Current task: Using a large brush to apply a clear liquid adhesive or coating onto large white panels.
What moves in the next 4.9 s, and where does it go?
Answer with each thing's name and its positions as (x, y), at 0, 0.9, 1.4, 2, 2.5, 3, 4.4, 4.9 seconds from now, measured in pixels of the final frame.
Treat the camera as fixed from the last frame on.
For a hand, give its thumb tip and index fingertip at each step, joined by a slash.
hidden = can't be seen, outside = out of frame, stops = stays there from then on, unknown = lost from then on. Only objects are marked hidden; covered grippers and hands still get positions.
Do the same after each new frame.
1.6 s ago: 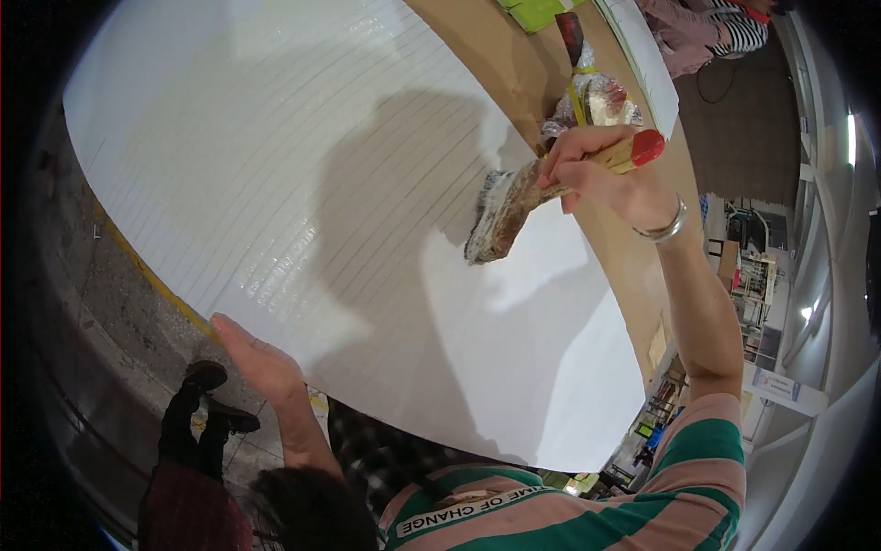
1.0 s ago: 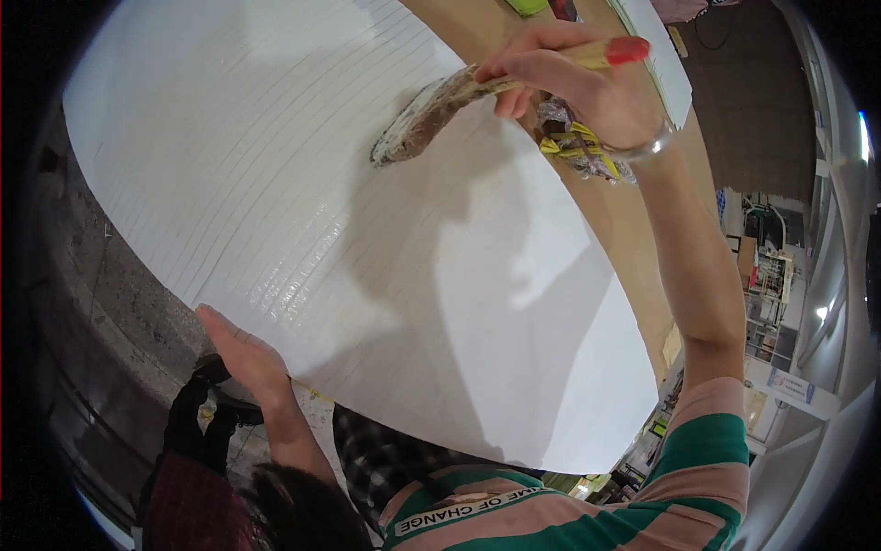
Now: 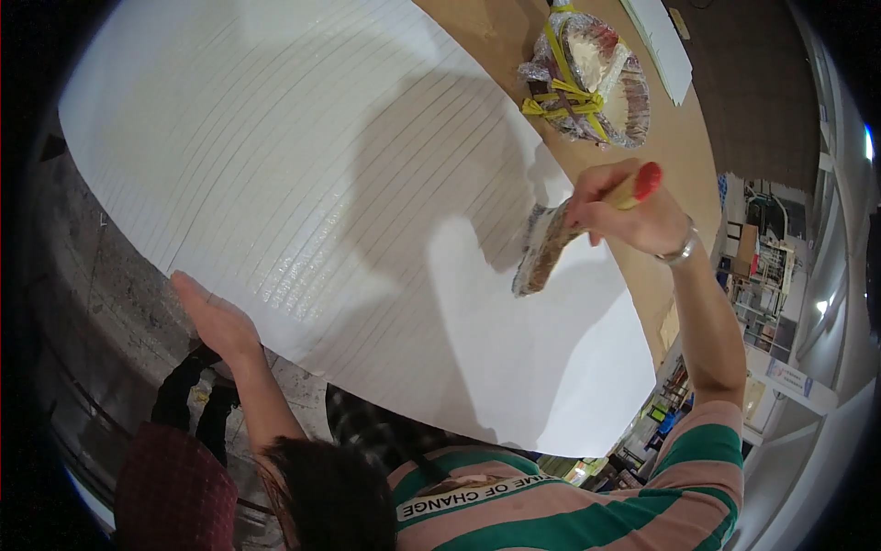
wide wooden brush with red-tipped handle: (567, 223) (391, 260) (249, 244) (351, 369) (319, 332) (486, 375) (441, 188) (525, 277)
left hand: (170, 281)/(184, 252) (170, 272)/(200, 240) (175, 266)/(211, 236) (171, 261)/(210, 228) (174, 244)/(203, 215) (253, 329)/(263, 293) (292, 350)/(293, 321) (283, 358)/(278, 338)
right hand: (585, 196)/(584, 210) (401, 215)/(430, 221) (245, 243)/(302, 239) (351, 362)/(374, 362) (348, 358)/(364, 359) (483, 358)/(504, 357) (469, 208)/(483, 209) (532, 254)/(546, 253)

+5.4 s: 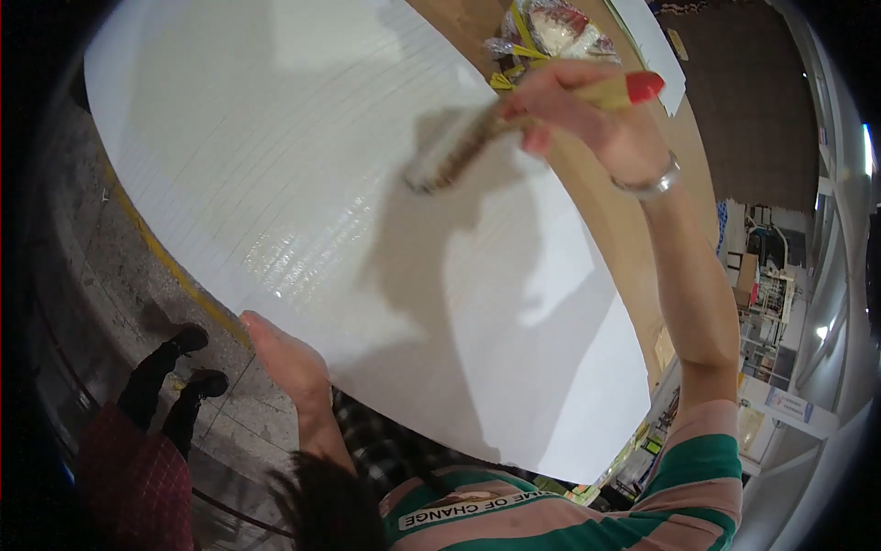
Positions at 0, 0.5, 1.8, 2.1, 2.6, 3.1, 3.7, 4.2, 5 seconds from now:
wide wooden brush with red-tipped handle: (498, 121) (519, 178) (602, 69) (624, 75) (621, 74) (644, 223) (536, 333) (513, 305) (511, 305)
left hand: (264, 327)/(248, 310) (250, 337)/(237, 314) (243, 332)/(236, 315) (242, 332)/(245, 309) (270, 339)/(249, 315) (254, 333)/(263, 308) (305, 354)/(307, 324) (300, 354)/(300, 323) (323, 355)/(327, 320)
right hand: (534, 107)/(529, 128) (547, 160)/(547, 177) (638, 47)/(619, 63) (679, 71)/(651, 75) (685, 93)/(655, 86) (721, 218)/(684, 223) (551, 340)/(545, 330) (534, 316)/(536, 313) (531, 304)/(540, 307)

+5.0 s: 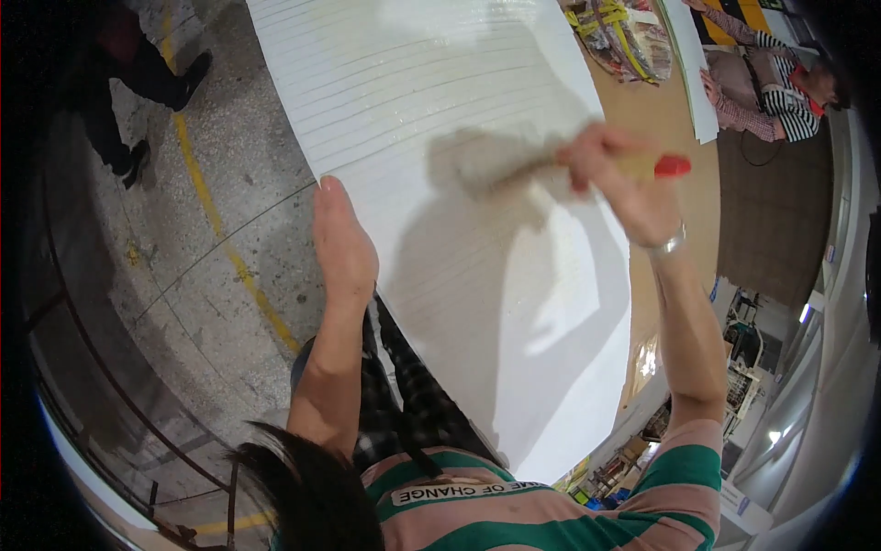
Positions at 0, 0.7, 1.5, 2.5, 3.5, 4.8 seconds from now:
wide wooden brush with red-tipped handle: (557, 160) (494, 147) (438, 29) (488, 176) (526, 328) (585, 277)
left hand: (322, 179)/(335, 167) (332, 190)/(361, 175) (348, 183)/(368, 164) (329, 174)/(362, 155) (313, 157)/(345, 151) (283, 184)/(293, 177)
right hand: (580, 157)/(582, 176) (502, 124)/(520, 137) (444, 24)/(481, 50) (502, 186)/(527, 186) (525, 333)/(543, 337) (591, 275)/(593, 278)

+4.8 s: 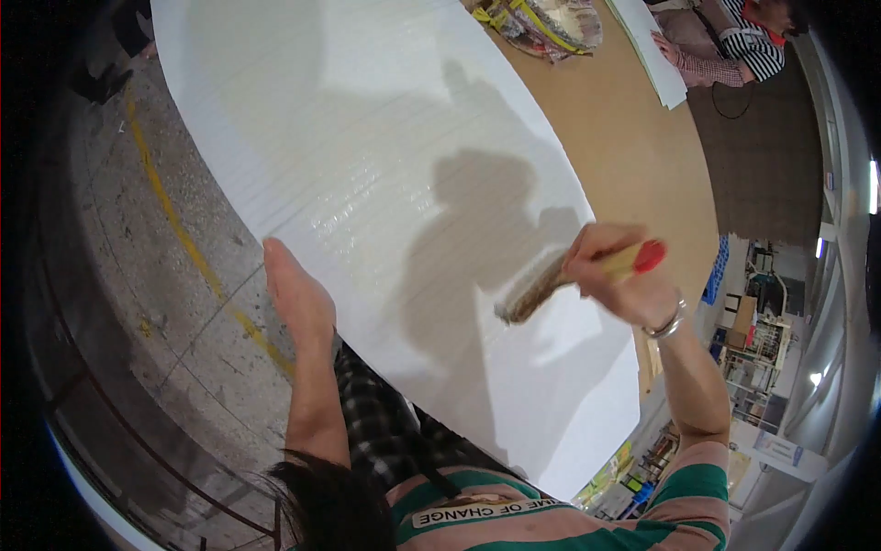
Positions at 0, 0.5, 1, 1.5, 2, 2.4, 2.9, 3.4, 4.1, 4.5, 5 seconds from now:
wide wooden brush with red-tipped handle: (564, 273) (508, 82) (536, 136) (558, 162) (573, 184) (616, 250) (548, 233) (572, 166) (611, 274) (607, 303) (624, 320)
left hand: (266, 241)/(278, 231) (277, 267)/(281, 256) (275, 293)/(264, 272) (272, 281)/(257, 265) (253, 267)/(253, 264) (251, 260)/(253, 260) (273, 315)/(279, 301) (270, 317)/(298, 279) (269, 303)/(265, 299) unknown
right hand: (570, 270)/(574, 272) (543, 91)/(546, 99) (558, 123)/(557, 140) (574, 138)/(572, 154) (592, 171)/(588, 183) (630, 255)/(621, 234) (548, 222)/(554, 227) (599, 170)/(594, 182) (620, 268)/(617, 276) (617, 295)/(618, 305) (637, 312)/(637, 321)

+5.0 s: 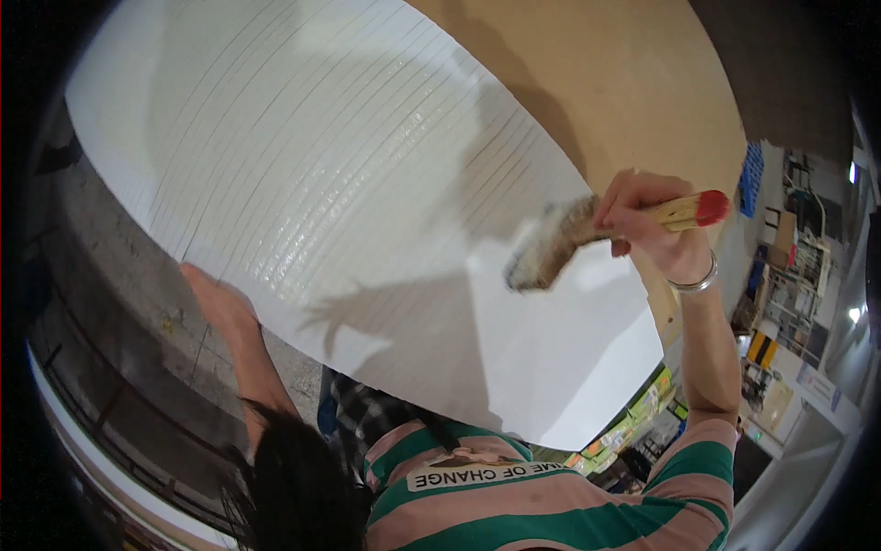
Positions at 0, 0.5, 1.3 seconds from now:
wide wooden brush with red-tipped handle: (595, 227) (626, 204) (469, 193)
left hand: (181, 267)/(195, 256) (183, 245)/(201, 236) (286, 306)/(307, 266)
right hand: (614, 215)/(617, 229) (670, 222)/(651, 181) (503, 210)/(518, 218)

